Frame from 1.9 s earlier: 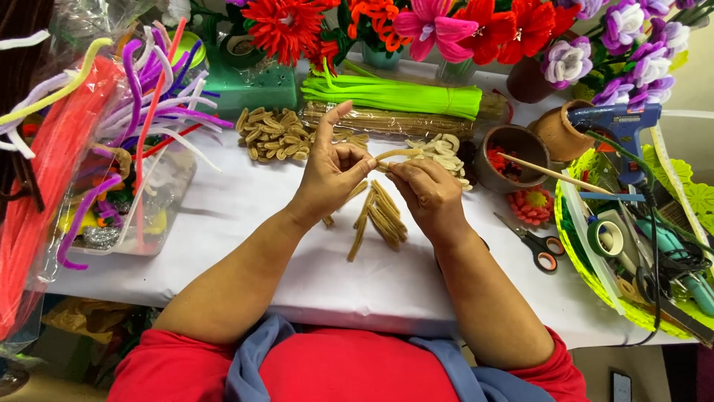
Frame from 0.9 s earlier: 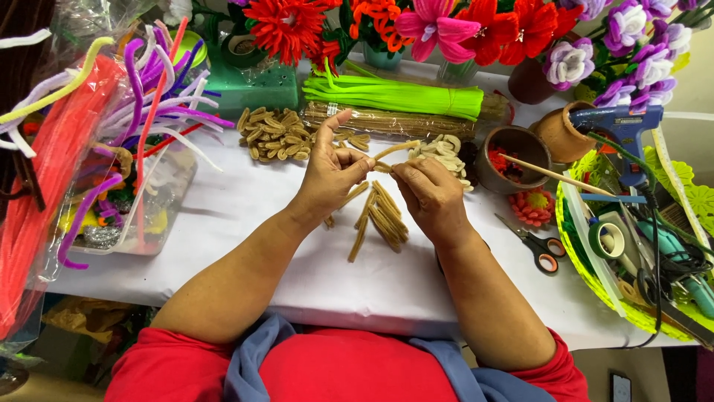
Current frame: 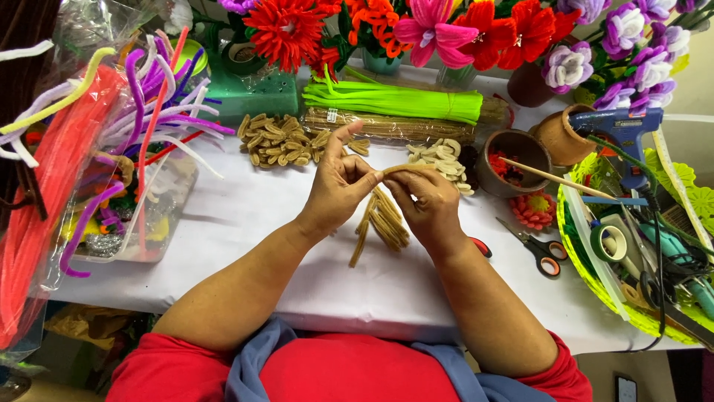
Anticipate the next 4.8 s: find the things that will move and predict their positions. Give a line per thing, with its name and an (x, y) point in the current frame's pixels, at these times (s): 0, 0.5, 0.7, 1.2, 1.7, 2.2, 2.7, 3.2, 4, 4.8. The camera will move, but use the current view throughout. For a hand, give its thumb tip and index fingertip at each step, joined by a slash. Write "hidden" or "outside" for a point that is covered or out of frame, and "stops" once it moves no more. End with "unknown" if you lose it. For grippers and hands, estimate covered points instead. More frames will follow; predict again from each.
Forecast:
left hand: (380, 175)/(360, 124) (386, 170)/(386, 161) (387, 177)/(387, 174) (390, 175)/(389, 176) (379, 169)/(377, 170) (393, 184)/(394, 187) (381, 176)/(383, 180) (381, 171)/(383, 175) (386, 174)/(387, 173) (394, 186)/(394, 187)
right hand: (385, 176)/(386, 172) (399, 170)/(399, 170) (398, 169)/(398, 171) (421, 153)/(419, 152) (392, 178)/(393, 181) (406, 167)/(419, 157) (394, 171)/(393, 163) (394, 174)/(387, 170) (400, 175)/(390, 174) (400, 168)/(398, 168)

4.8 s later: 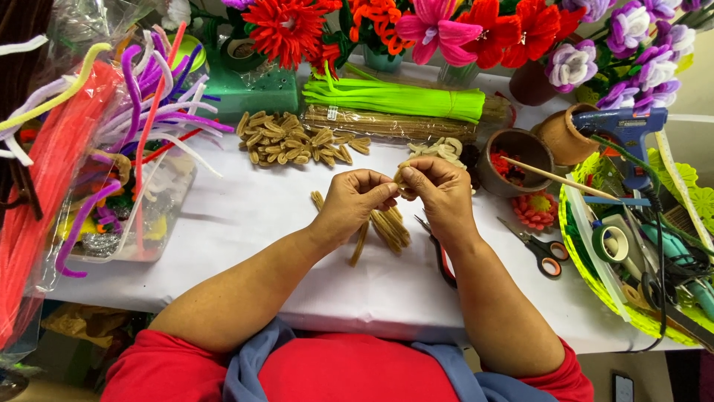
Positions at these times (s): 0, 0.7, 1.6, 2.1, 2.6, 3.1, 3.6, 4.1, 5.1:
tan pipe cleaner piece: (399, 179) (398, 173) (397, 178) (388, 171) (391, 176) (397, 179) (395, 171) (381, 168) (380, 174)
left hand: (395, 186)/(395, 186) (392, 181)/(392, 180) (389, 189)/(389, 188) (379, 179)/(382, 179) (385, 183)/(385, 181) (386, 184)/(389, 184) (389, 177)/(389, 179) (374, 166)/(376, 170) (372, 179)/(371, 177)
right hand: (402, 167)/(400, 167) (397, 173)/(400, 165) (394, 182)/(407, 152) (390, 182)/(383, 179) (394, 181)/(390, 184) (391, 185)/(392, 189) (394, 180)/(394, 183) (389, 178)/(391, 166) (391, 180)/(392, 182)

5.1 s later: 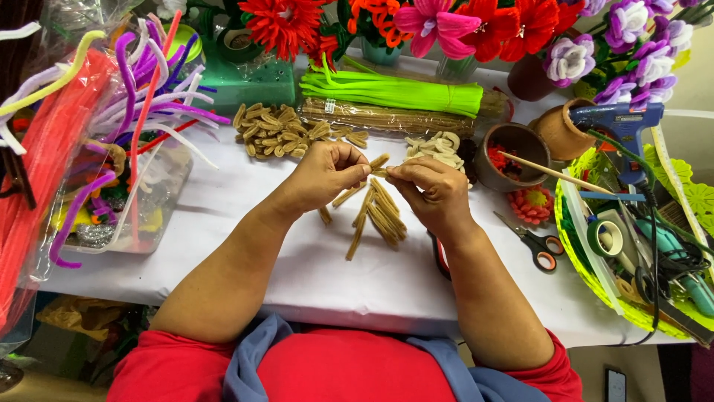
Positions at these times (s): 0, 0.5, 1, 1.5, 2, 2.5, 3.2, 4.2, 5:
left hand: (370, 173)/(370, 171) (384, 168)/(384, 166) (389, 169)/(391, 162) (380, 168)/(379, 171) (385, 168)/(386, 175) (385, 167)/(384, 171) (388, 167)/(384, 169) (372, 169)/(375, 145) (373, 166)/(374, 142)

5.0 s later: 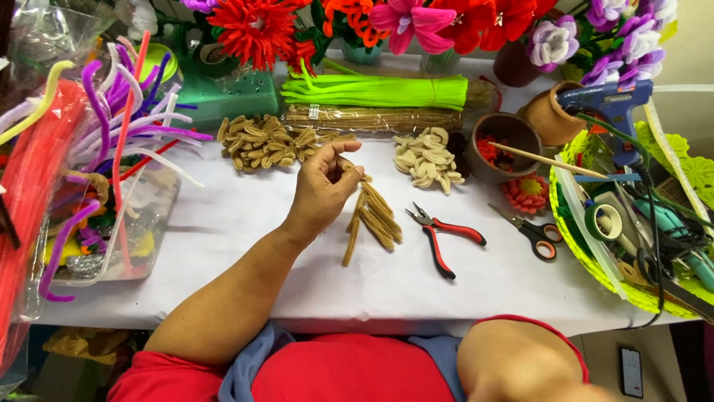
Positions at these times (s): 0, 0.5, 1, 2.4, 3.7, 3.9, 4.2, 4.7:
tan pipe cleaner piece: (359, 173) (362, 167) (359, 165) (376, 188) stops
red and black pliers: (440, 232) (440, 232) (438, 234) (389, 202) (390, 205) stops
left hand: (360, 172)/(360, 148) (359, 165)/(361, 152) (358, 168)/(356, 162) (376, 183)/(371, 176) (378, 186)/(375, 180) (378, 187)/(375, 180) (376, 188)/(373, 180) (377, 193)/(372, 164)

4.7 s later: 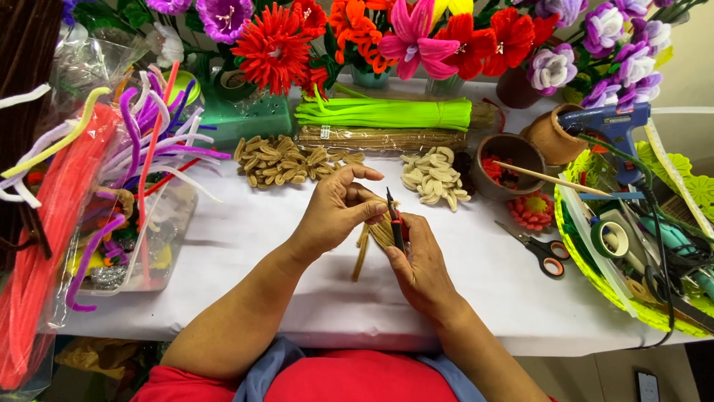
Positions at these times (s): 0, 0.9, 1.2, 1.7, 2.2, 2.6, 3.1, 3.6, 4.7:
tan pipe cleaner piece: (384, 204) (381, 206) (376, 202) (375, 202) (371, 191) (372, 188) (371, 191) (369, 195) (385, 208)
left hand: (386, 207)/(380, 179) (387, 208)/(383, 173) (386, 206)/(384, 166) (385, 207)/(382, 158) (377, 194)/(371, 155) (377, 191)/(372, 153) (378, 193)/(372, 153) (379, 197)/(368, 154) (389, 207)/(371, 152)
right hand: (389, 242)/(393, 218) (390, 246)/(398, 219) (393, 246)/(399, 230) (393, 244)/(399, 227) (405, 248)/(394, 219) (398, 245)/(399, 217) (395, 243)/(397, 219) (387, 246)/(399, 224) (405, 250)/(391, 224)

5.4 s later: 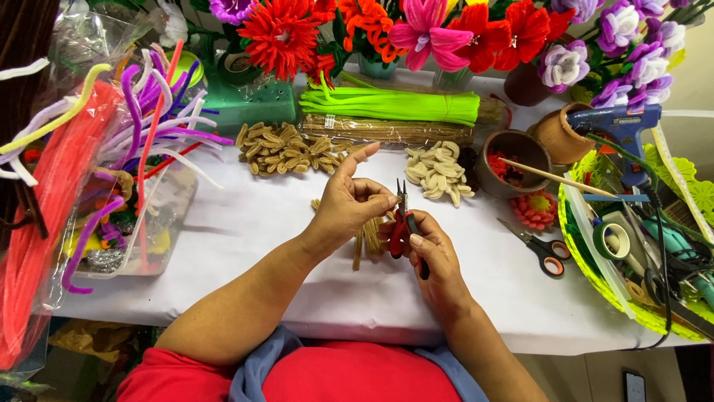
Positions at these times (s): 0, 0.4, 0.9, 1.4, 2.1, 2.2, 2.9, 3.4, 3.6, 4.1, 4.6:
tan pipe cleaner piece: (390, 201) (389, 197) (388, 199) (388, 200) (389, 203) (388, 200) (380, 203) (384, 174) (386, 170) (389, 181) (393, 193)
red and black pliers: (404, 223) (402, 223) (399, 223) (398, 225) (404, 225) (406, 219) (473, 236) stops
left hand: (394, 201)/(377, 147) (389, 199)/(373, 147) (390, 200)/(373, 147) (388, 200)/(372, 146) (391, 201)/(375, 153) (390, 199)/(374, 154) (388, 214)/(383, 152) (382, 191)/(364, 139) (388, 186)/(367, 137) (388, 191)/(372, 145) (389, 198)/(372, 147)
right hand: (411, 237)/(394, 213) (418, 235)/(394, 215) (413, 235)/(391, 217) (408, 235)/(391, 220) (406, 236)/(400, 224) (410, 237)/(408, 218) (412, 221)/(411, 197) (388, 171)/(386, 172) (394, 174)/(393, 172) (394, 179)/(396, 173) (394, 184)/(393, 182)

